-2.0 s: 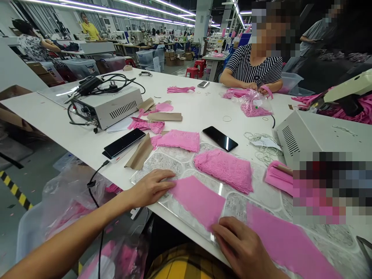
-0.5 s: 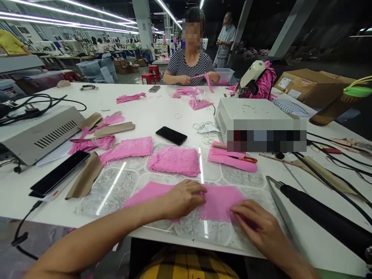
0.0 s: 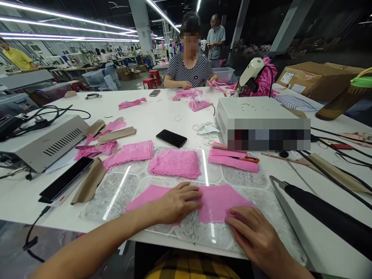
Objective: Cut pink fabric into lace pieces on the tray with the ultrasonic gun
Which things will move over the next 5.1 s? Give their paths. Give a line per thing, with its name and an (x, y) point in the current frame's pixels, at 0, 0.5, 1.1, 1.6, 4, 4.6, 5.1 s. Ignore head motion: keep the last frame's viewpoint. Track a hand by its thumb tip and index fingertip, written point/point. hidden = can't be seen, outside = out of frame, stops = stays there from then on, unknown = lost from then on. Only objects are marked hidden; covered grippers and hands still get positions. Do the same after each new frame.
black ultrasonic gun: (332, 219) (332, 219) (332, 219) (332, 219) outside outside outside
left hand: (196, 208)/(202, 207) (199, 212)/(209, 208) (199, 215)/(209, 212) (199, 216)/(209, 210) (242, 212)/(250, 212) (241, 218)/(253, 220) (239, 218)/(247, 218)
right hand: (238, 224)/(228, 221) (261, 205)/(261, 208) (261, 207)/(265, 216) (260, 208)/(260, 213) outside outside/(369, 222) outside/(368, 222)

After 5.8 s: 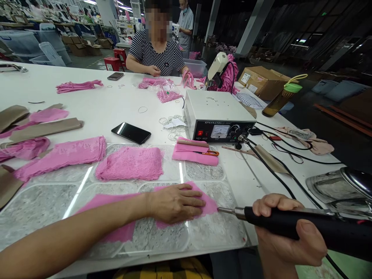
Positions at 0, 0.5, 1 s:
left hand: (195, 219)/(203, 215) (179, 211)/(190, 210) (141, 222)/(162, 222)

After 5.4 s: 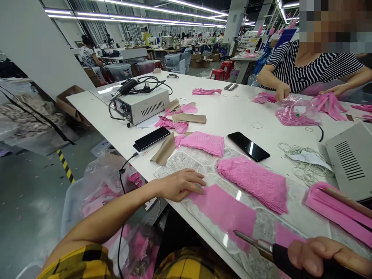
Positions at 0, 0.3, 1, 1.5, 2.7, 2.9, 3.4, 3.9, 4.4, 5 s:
black ultrasonic gun: hidden (282, 240) (231, 206) (227, 203) (241, 199) (256, 197) (295, 202) (288, 199) (285, 199) (270, 199)
left hand: (192, 190)/(205, 197) (179, 186)/(194, 193) (179, 187)/(191, 197) (179, 187)/(191, 197) (179, 186)/(188, 196) (178, 186)/(189, 196) (184, 196)/(195, 193) (184, 198)/(193, 194) stops

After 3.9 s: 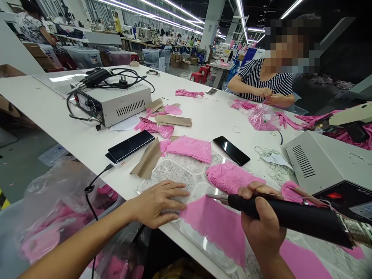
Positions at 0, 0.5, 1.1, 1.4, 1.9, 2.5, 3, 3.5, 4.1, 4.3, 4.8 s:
black ultrasonic gun: (291, 215) (289, 217) (276, 219) (276, 223) (267, 224) (339, 242) (321, 233) (331, 238) (342, 245) (354, 250) outside
left hand: (177, 219)/(186, 212) (177, 218)/(186, 213) (177, 219)/(185, 214) (176, 220)/(183, 215) (176, 220)/(183, 216) (192, 208)/(203, 207) (202, 214)/(211, 207) (201, 215)/(211, 208) (200, 216)/(212, 207) (200, 214)/(213, 207) (229, 227)/(233, 224)
right hand: (257, 196)/(258, 194) (258, 197)/(260, 198) (247, 203)/(249, 204) (244, 205)/(247, 203) (231, 207)/(235, 207) (291, 214)/(290, 210) (279, 208)/(279, 204) (289, 213)/(289, 208) (295, 215)/(296, 216) (306, 220)/(306, 217) (354, 251)/(353, 246)

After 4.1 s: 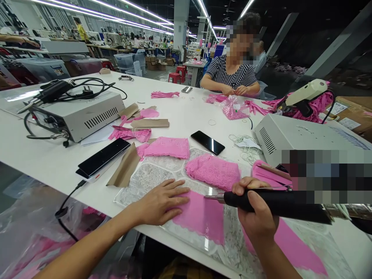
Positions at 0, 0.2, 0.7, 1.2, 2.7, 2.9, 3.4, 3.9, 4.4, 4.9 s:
black ultrasonic gun: (279, 205) (286, 206) (331, 227) (336, 226) (342, 227) (344, 232) (342, 233) (350, 241) (347, 239) outside
left hand: (181, 212)/(191, 201) (180, 210)/(192, 200) (204, 214)/(209, 212) (221, 224)/(226, 212) (222, 229)/(227, 223) (222, 231)/(227, 223) (223, 232)/(228, 224) (233, 264)/(235, 247) (232, 264)/(234, 249) (259, 249)/(261, 238)
right hand: (248, 190)/(250, 190) (256, 192)/(256, 189) (292, 207)/(292, 204) (294, 206)/(293, 201) (299, 209)/(297, 204) (302, 216)/(299, 211) (293, 215)/(293, 213) (306, 227)/(299, 220) (299, 227)/(295, 225) (346, 213)/(343, 208)

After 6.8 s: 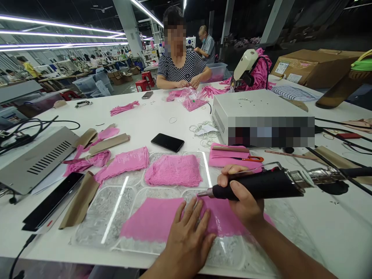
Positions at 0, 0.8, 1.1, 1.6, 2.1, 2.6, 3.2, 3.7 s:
black ultrasonic gun: (263, 184) (264, 186) (262, 186) (269, 187) (267, 193) (272, 195) (271, 197) (347, 182)
left hand: (211, 231)/(210, 211) (213, 238)/(213, 219) (214, 243)/(214, 224) (218, 262)/(218, 244) (218, 264)/(217, 248) (218, 271)/(216, 255) (219, 270)/(218, 252) (211, 244)/(220, 234)
right hand: (232, 180)/(232, 175) (232, 180)/(233, 177) (231, 181)/(233, 179) (239, 184)/(237, 181) (233, 191)/(234, 190) (246, 198)/(240, 194) (242, 201)/(237, 197) (298, 179)/(295, 174)

